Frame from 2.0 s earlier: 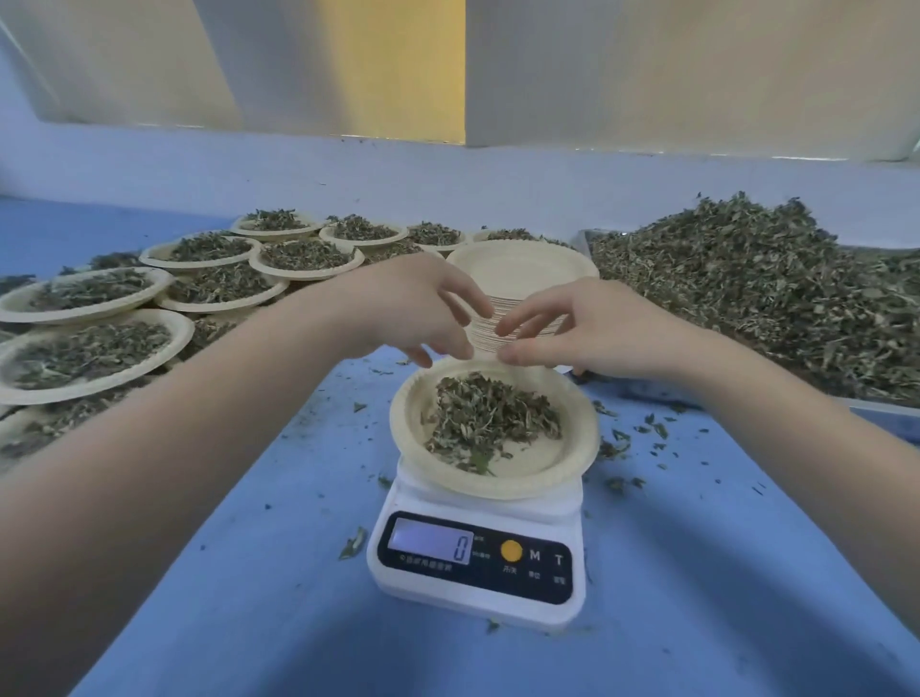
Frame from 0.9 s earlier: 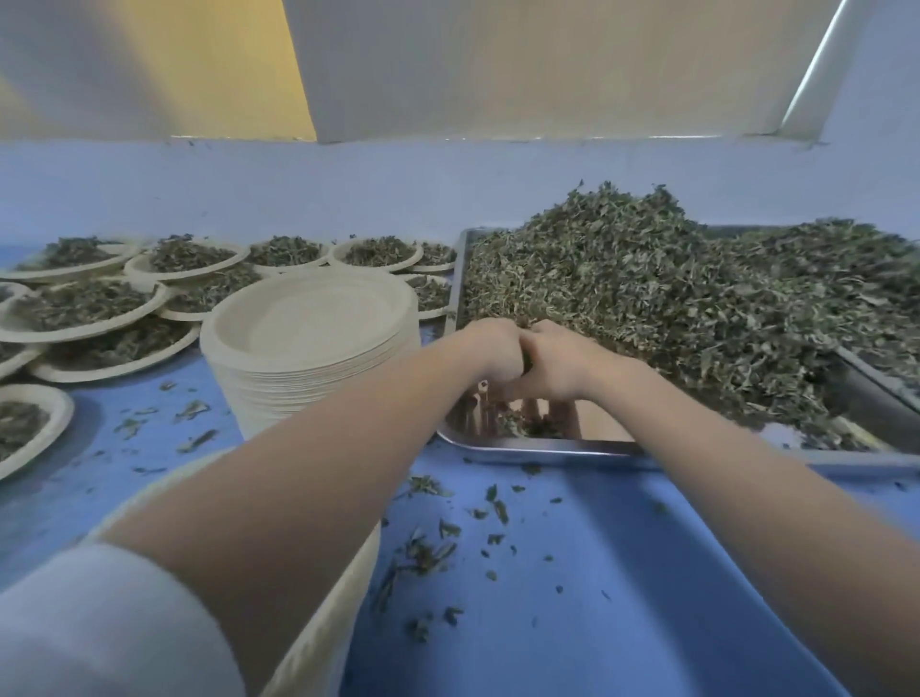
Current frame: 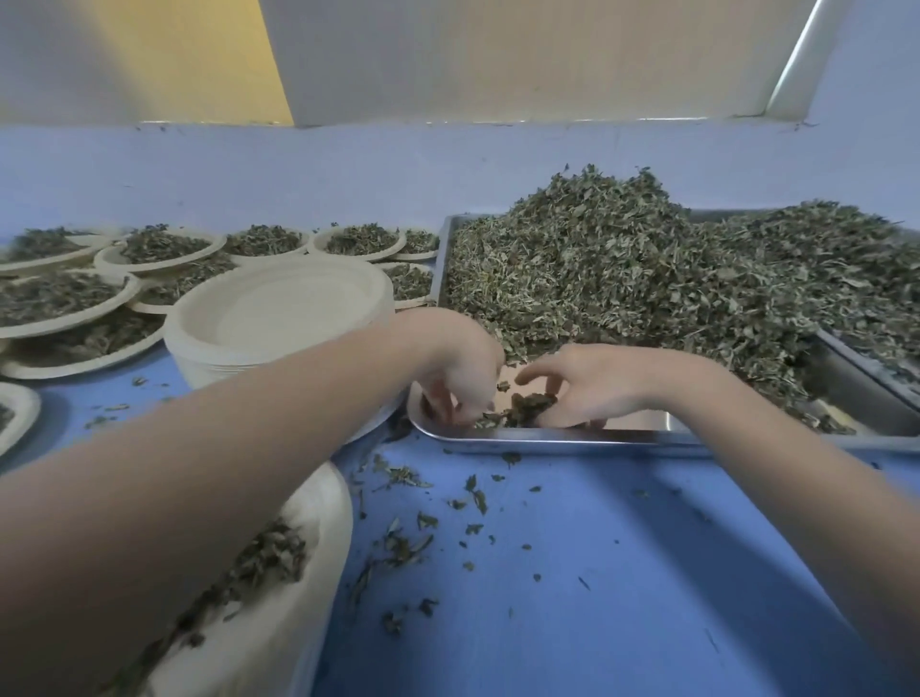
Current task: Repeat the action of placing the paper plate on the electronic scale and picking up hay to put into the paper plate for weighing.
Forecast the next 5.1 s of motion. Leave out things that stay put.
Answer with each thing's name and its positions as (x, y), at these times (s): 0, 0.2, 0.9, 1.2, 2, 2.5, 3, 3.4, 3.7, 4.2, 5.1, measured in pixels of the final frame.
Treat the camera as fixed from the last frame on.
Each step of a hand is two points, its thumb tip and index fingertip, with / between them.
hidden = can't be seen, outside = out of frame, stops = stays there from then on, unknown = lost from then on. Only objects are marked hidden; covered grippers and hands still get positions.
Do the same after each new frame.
handful of hay: (517, 411) (515, 391) (125, 434) (120, 573) hidden hidden hidden hidden hidden hidden hidden
handful of hay: hidden hidden hidden hidden hidden hidden hidden (470, 354) (498, 379) (516, 346) (151, 624)
left hand: (461, 406)/(481, 377) (479, 412)/(483, 418) (91, 458)/(147, 438) (62, 495)/(148, 408) (200, 410)/(209, 404) (217, 413)/(227, 407) (412, 332)/(429, 325) (478, 316)/(479, 326) (475, 355)/(478, 348) (484, 360)/(492, 363) (55, 444)/(124, 428)
right hand: (528, 426)/(501, 388) (493, 423)/(513, 416) (133, 469)/(171, 438) (7, 565)/(111, 465) (133, 415)/(200, 421) (168, 421)/(221, 427) (424, 325)/(423, 324) (502, 355)/(469, 350) (531, 367)/(499, 358) (492, 387)/(495, 380) outside/(115, 408)

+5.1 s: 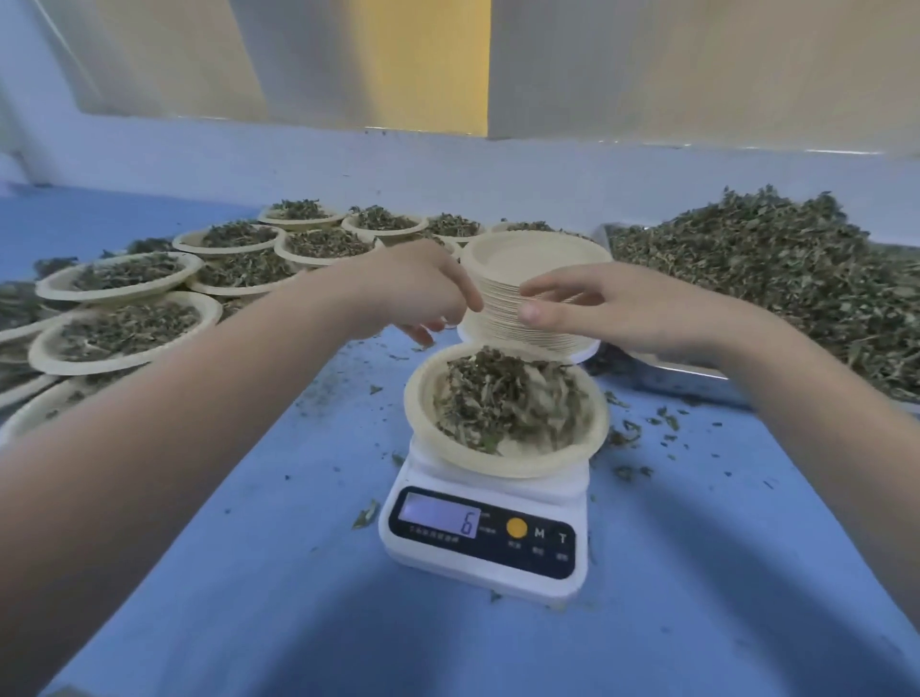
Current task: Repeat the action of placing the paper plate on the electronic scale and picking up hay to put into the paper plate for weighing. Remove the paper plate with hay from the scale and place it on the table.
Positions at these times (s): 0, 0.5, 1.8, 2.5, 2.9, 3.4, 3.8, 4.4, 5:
beige paper plate: (506, 408) (506, 408) (499, 395) (253, 243) (293, 200) (327, 228) (326, 204) (312, 211) (312, 211)
left hand: (458, 308)/(485, 308) (449, 315)/(478, 314) (393, 362)/(397, 389) (119, 213)/(129, 226) (204, 180)/(217, 179) (249, 210)/(253, 216) (269, 155)/(277, 163) (493, 264)/(473, 256) (473, 251)/(464, 241)
right hand: (520, 306)/(502, 291) (515, 305)/(499, 308) (570, 378)/(575, 399) (311, 211)/(313, 201) (321, 154)/(334, 164) (327, 169)/(353, 180) (312, 89)/(337, 101) (552, 272)/(568, 269) (609, 245)/(609, 254)

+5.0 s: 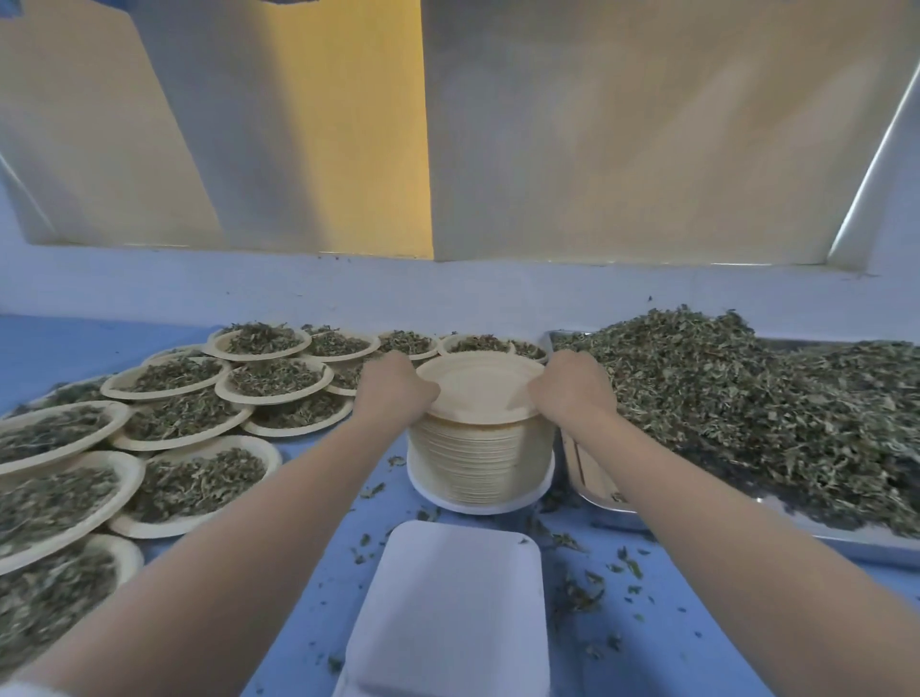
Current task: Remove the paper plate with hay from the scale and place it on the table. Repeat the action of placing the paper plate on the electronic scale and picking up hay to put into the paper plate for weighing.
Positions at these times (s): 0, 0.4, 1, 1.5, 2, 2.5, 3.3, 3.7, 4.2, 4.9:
beige paper plate: (482, 387) (479, 356) (453, 545) (453, 573) (452, 583) (461, 596) stops
left hand: (417, 393)/(405, 389) (405, 368)/(386, 368) (364, 555)/(381, 533) (372, 549)/(329, 504) (363, 551)/(324, 505) (486, 514)/(449, 429) (420, 461)/(404, 419) (374, 496)/(357, 458) (598, 445)/(601, 398) (605, 422)/(591, 379)
right hand: (547, 380)/(549, 387) (568, 355)/(567, 357) (551, 547)/(539, 574) (521, 523)/(538, 485) (534, 515)/(534, 492) (526, 496)/(533, 459) outside/(575, 509) outside/(566, 516) (568, 489)/(608, 387) (653, 433)/(637, 382)

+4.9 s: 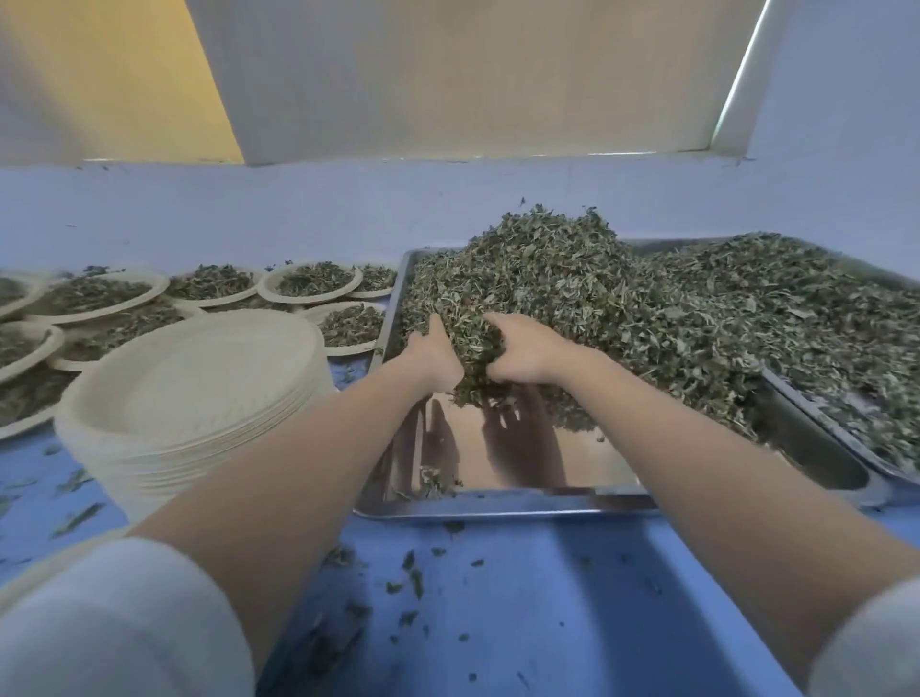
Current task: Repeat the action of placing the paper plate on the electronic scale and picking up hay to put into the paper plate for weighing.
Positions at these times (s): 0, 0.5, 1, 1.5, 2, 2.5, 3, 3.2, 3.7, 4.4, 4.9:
beige paper plate: (50, 568) (50, 568) (50, 568) (50, 568) (50, 568) (192, 567) (175, 599) (191, 626) stops
handful of hay: (473, 349) (483, 385) (459, 342) (61, 544) outside (85, 632) (104, 641) (126, 654) stops
left hand: (437, 367)/(426, 312) (459, 430)/(468, 356) (433, 389)/(446, 344) outside/(86, 559) outside/(44, 549) outside/(17, 530) outside/(39, 557) outside outside outside (419, 417)/(427, 411)
right hand: (494, 372)/(482, 309) (482, 432)/(466, 365) (438, 371)/(435, 315) (43, 610)/(31, 566) outside/(58, 564) (136, 571)/(237, 479) (152, 576)/(223, 492) (175, 562)/(227, 492) (201, 557)/(203, 527) (122, 554)/(188, 463) (470, 438)/(474, 382)

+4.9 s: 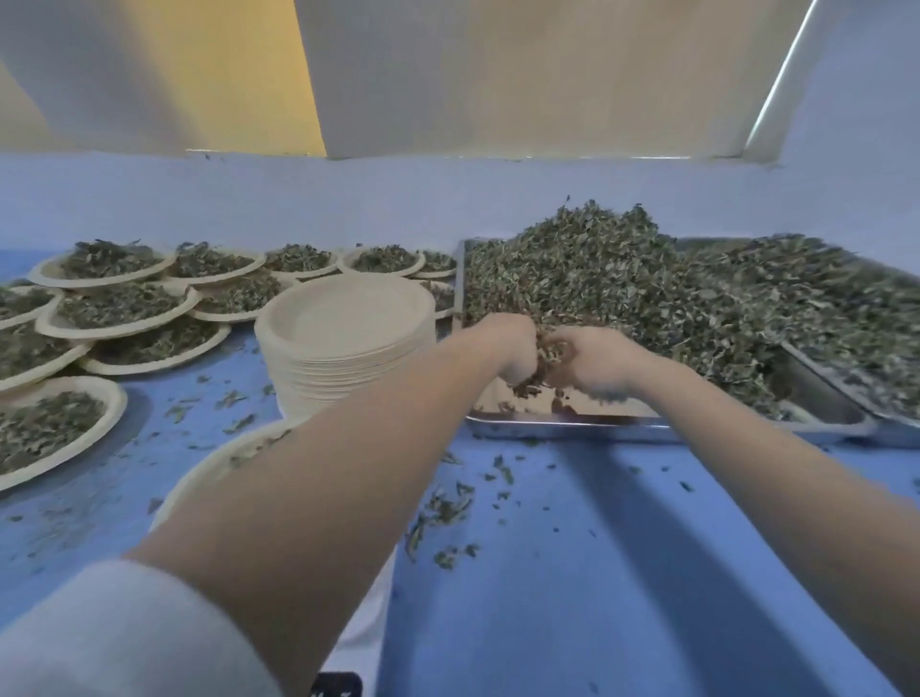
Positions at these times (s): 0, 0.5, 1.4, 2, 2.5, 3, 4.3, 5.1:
handful of hay: (549, 355) (536, 362) (498, 321) (261, 481) hidden hidden hidden hidden
left hand: (513, 354)/(514, 354) (509, 353)/(515, 342) (477, 351)/(482, 330) (217, 464)/(258, 418) (240, 418)/(273, 400) (225, 403)/(265, 378) (300, 344)/(333, 313) (482, 342)/(506, 310)
right hand: (544, 379)/(544, 339) (552, 364)/(535, 351) (475, 351)/(464, 328) (301, 548)/(264, 431) (256, 516)/(268, 400) (244, 465)/(267, 401) (336, 326)/(329, 330) (498, 354)/(496, 353)

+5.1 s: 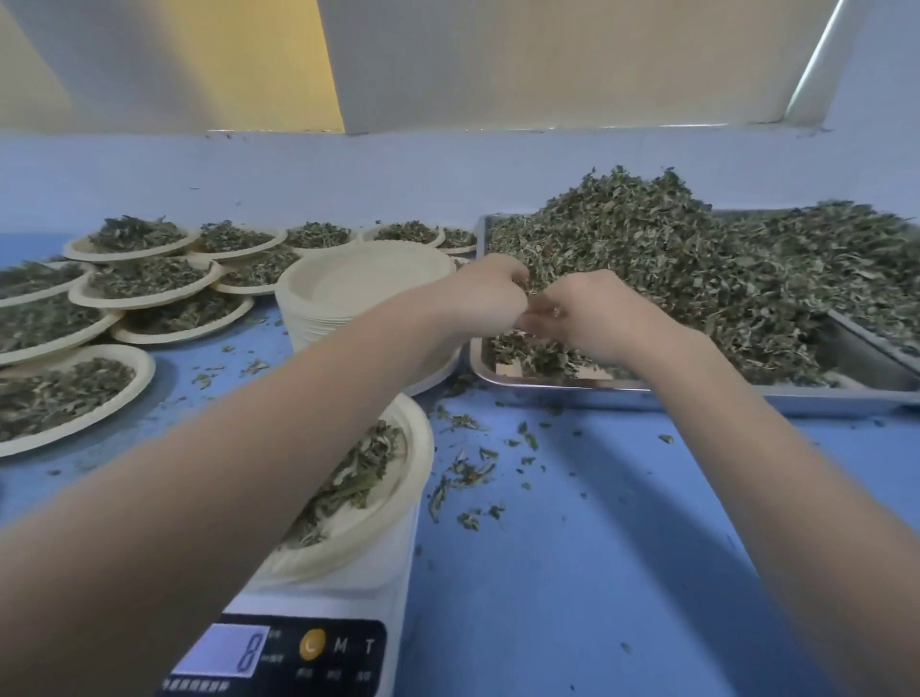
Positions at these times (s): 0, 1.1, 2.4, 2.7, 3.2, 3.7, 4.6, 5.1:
beige paper plate: (345, 486) (345, 486) (345, 486) (345, 486) (345, 486) (311, 450) outside outside
pinch of hay: hidden (288, 406) (516, 332) hidden hidden hidden hidden hidden
left hand: (498, 306)/(523, 275) (224, 341)/(272, 318) (509, 276)/(510, 281) (502, 308)/(517, 314) (270, 354)/(304, 327) (184, 427)/(211, 441) outside outside
right hand: (515, 321)/(513, 321) (235, 390)/(226, 363) (506, 301)/(523, 316) (492, 318)/(524, 354) (345, 497)/(353, 384) (296, 589)/(302, 413) outside/(38, 229) outside

